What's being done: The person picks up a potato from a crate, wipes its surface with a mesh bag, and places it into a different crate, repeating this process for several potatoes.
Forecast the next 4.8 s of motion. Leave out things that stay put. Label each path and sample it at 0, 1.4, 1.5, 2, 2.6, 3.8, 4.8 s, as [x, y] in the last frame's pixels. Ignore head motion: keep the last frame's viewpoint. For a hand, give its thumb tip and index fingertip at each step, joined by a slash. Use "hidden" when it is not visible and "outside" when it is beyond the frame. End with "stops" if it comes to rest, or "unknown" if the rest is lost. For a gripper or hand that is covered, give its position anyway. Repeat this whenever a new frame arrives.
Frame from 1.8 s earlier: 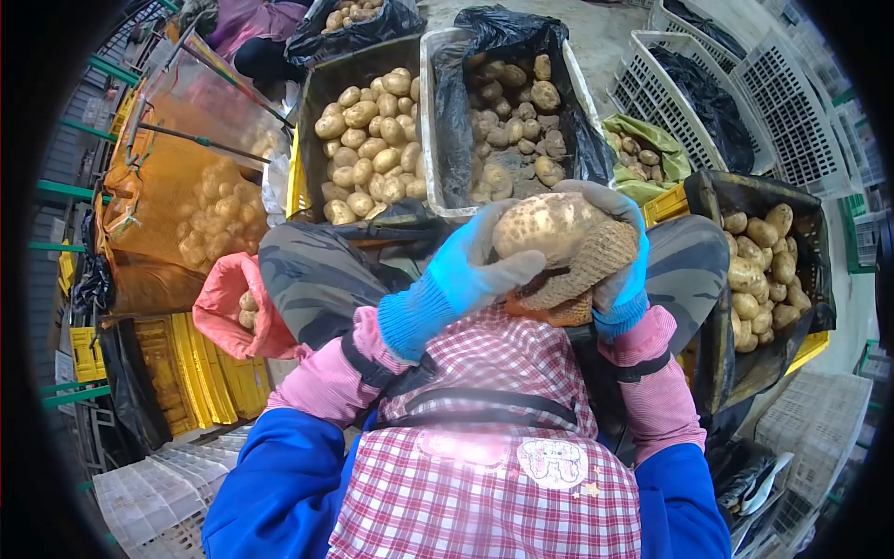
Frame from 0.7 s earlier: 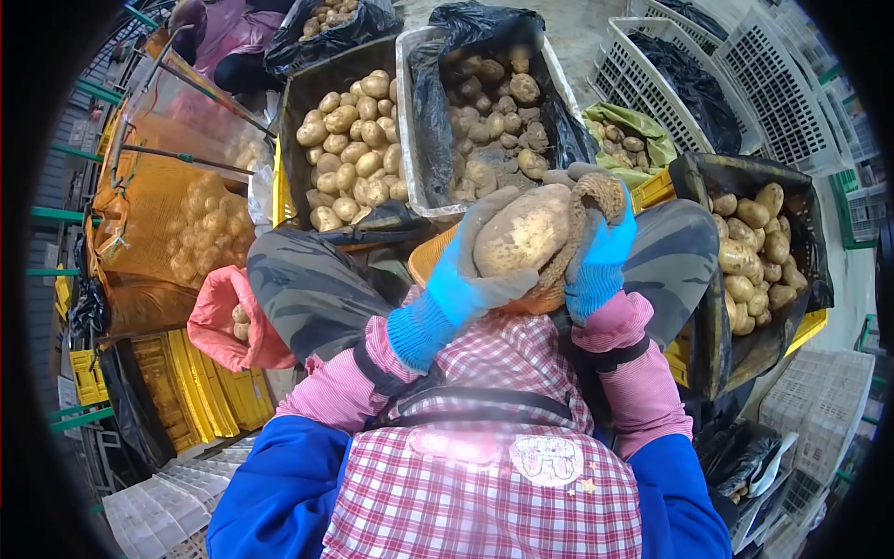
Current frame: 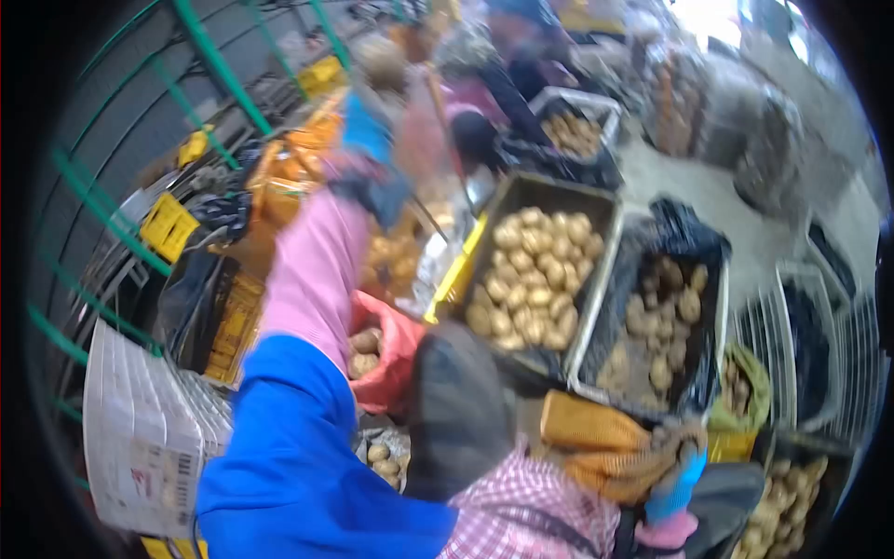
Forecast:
orange mesh bag: [622, 454] [712, 400] [710, 405] [651, 445] [658, 431] [642, 440] [699, 415]
handful of small potatoes: hidden hidden [686, 341] [628, 276] hidden hidden hidden
left hand: [361, 71]/[380, 63] [659, 363]/[666, 350] [694, 347]/[689, 347] [609, 234]/[628, 248] [583, 184]/[592, 186] [308, 94]/[335, 94] [646, 348]/[652, 343]
right hand: [693, 431]/[683, 409] [714, 434]/[713, 412] [710, 444]/[711, 416] [691, 450]/[687, 424] [672, 455]/[664, 434] [679, 463]/[669, 439] [696, 448]/[695, 437]

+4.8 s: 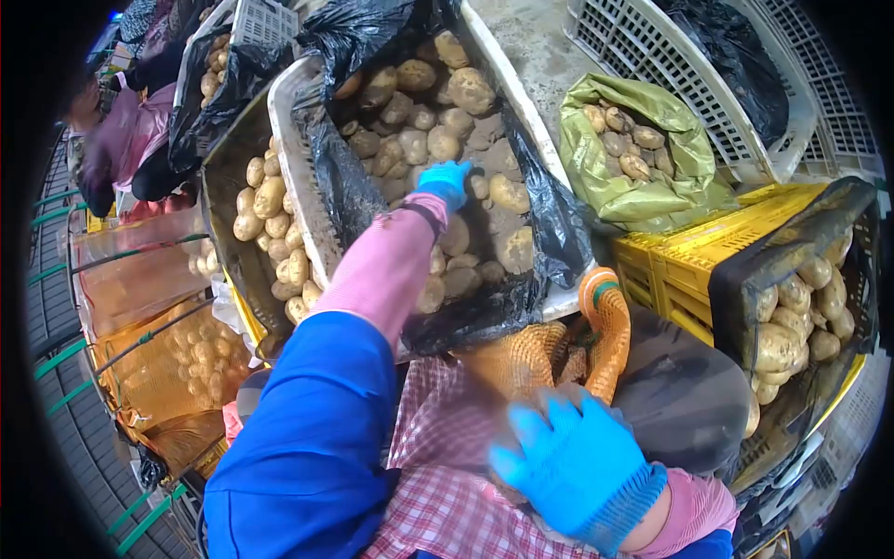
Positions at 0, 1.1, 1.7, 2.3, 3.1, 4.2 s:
orange mesh bag: [528, 377] [431, 508] [494, 466] [437, 473] [490, 399] [490, 444]
roundish dusty potato: hidden [404, 487] [413, 517] [233, 450] hidden hidden
left hand: [460, 187]/[466, 171] [441, 489]/[379, 474] [459, 539]/[385, 491] [253, 456]/[222, 439] [510, 228]/[523, 205] [522, 173]/[559, 152]
right hand: [529, 472]/[518, 455] [431, 497]/[388, 481] [493, 437]/[472, 405] [498, 478]/[477, 444] [513, 469]/[470, 437] [512, 469]/[489, 452]

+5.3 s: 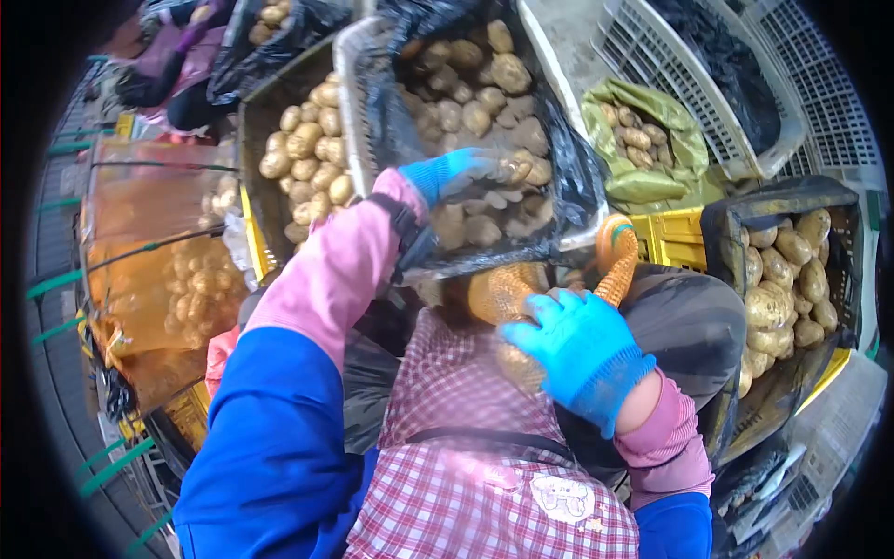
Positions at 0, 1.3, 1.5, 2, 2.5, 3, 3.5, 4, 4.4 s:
orange mesh bag: [514, 314] [518, 294] [515, 312] [506, 341] [492, 331] [484, 309] [507, 320] [466, 376] [507, 359]
long mud-covered potato: hidden hidden [506, 183] [408, 319] hidden hidden hidden hidden hidden
large smooth yellow potato: hidden hidden hidden hidden hidden [498, 212] [504, 187] [435, 370] [438, 400]
left hand: [505, 179]/[521, 172] [479, 239]/[501, 227] [502, 178]/[515, 151] [398, 370]/[372, 243] unknown
right hand: [532, 353]/[516, 333] [523, 363]/[511, 346] [534, 351]/[522, 329] [560, 310]/[542, 261] [542, 282]/[518, 249] [496, 354]/[495, 342] [524, 353]/[513, 325] [475, 358]/[454, 326] [515, 323]/[498, 291]

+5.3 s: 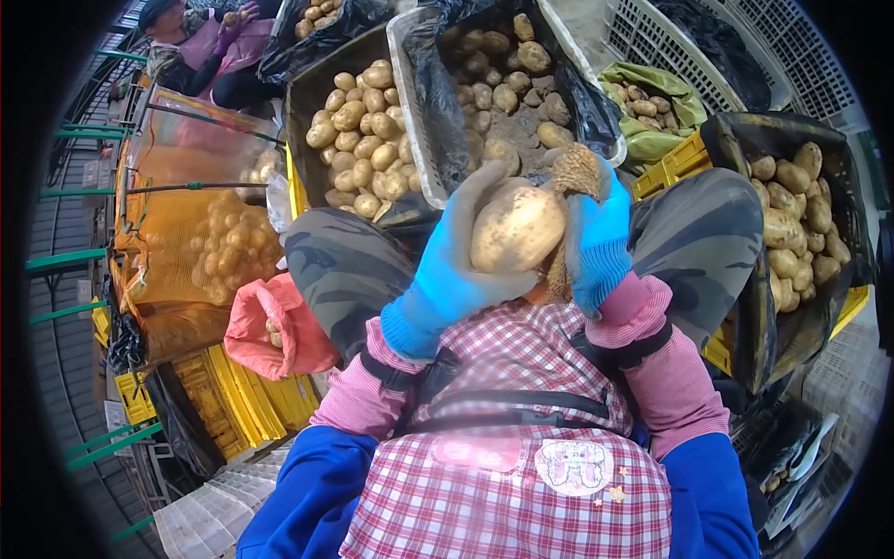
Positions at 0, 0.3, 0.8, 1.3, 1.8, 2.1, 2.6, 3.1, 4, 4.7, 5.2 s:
orange mesh bag: [570, 203] [565, 213] [557, 226] [531, 209] [553, 223] [543, 207] [588, 237] [598, 244] [538, 251] [544, 246] [488, 271]
large smooth yellow potato: [517, 229] [506, 219] [506, 207] [508, 252] [487, 228] [520, 253] [508, 219] [500, 228] [481, 213] [477, 213] [230, 324]
left hand: [534, 282]/[497, 170] [527, 264]/[480, 159] [507, 241]/[465, 163] [480, 204]/[507, 197] [441, 200]/[490, 183] [537, 276]/[509, 194] [479, 226]/[516, 198] [516, 258]/[494, 193] [489, 263]/[465, 177] [503, 248]/[454, 181] [241, 329]/[249, 311]
right hand: [563, 191]/[567, 147] [568, 189]/[574, 144] [556, 194]/[566, 153] [518, 207]/[513, 166] [544, 191]/[539, 153] [538, 206]/[528, 160] [522, 227]/[520, 173] [517, 217]/[503, 181] [552, 194]/[511, 152] [552, 207]/[546, 170] [556, 200]/[550, 164]

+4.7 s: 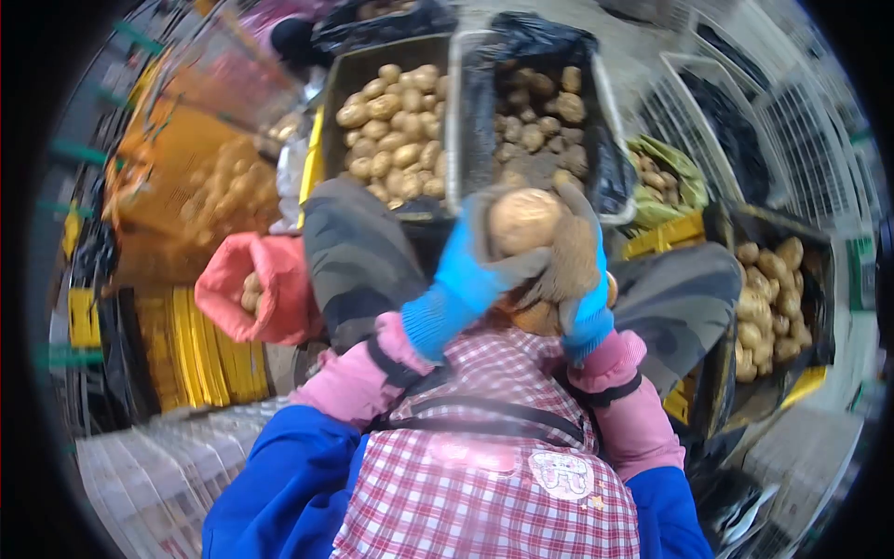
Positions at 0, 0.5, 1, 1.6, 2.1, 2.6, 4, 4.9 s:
orange mesh bag: [563, 268] [514, 277] [580, 212] [629, 188] [600, 243] [606, 273] [509, 276] [623, 192]
large smooth yellow potato: [525, 222] [234, 260] hidden hidden hidden hidden hidden hidden
long mud-patched potato: hidden hidden [520, 152] [545, 146] [565, 143] [580, 209] hidden hidden
left hand: [546, 256]/[512, 190] [239, 270]/[253, 254] [485, 110]/[488, 90] [504, 217]/[511, 206] [540, 133]/[532, 127] [575, 257]/[553, 166] unknown
right hand: [581, 236]/[579, 207] [600, 228]/[592, 201] [614, 227]/[621, 185] [646, 235]/[640, 178] [642, 228]/[635, 181] [668, 213]/[629, 175] [582, 187]/[542, 180] [630, 230]/[619, 189]

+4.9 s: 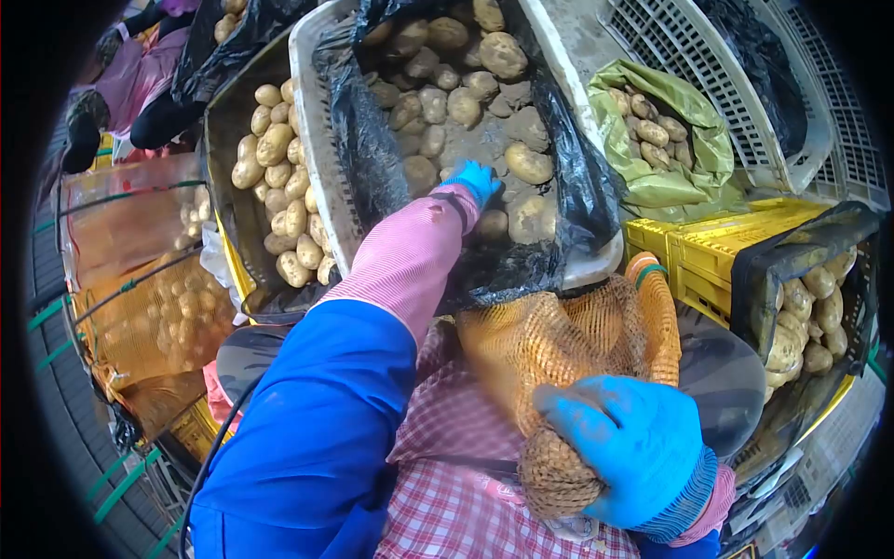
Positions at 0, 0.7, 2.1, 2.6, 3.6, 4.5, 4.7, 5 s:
orange mesh bag: [559, 377] [512, 460] [550, 401] [487, 504] [490, 505] [483, 455] [539, 392] [566, 379]
large oval potato: hidden [408, 365] [447, 438] [430, 436] [429, 459] hidden hidden hidden
left hand: [481, 200]/[487, 185] [305, 388]/[438, 360] outside/[440, 498] [412, 493]/[401, 433] [453, 521]/[371, 476] [435, 189]/[449, 160] [441, 182]/[452, 172] [428, 210]/[428, 201]
right hand: [546, 480]/[540, 402] [557, 448]/[596, 392] [485, 363]/[468, 336] [487, 511]/[489, 469] [516, 513]/[497, 465] [533, 484]/[524, 432] [543, 486]/[517, 414] [567, 492]/[528, 418]

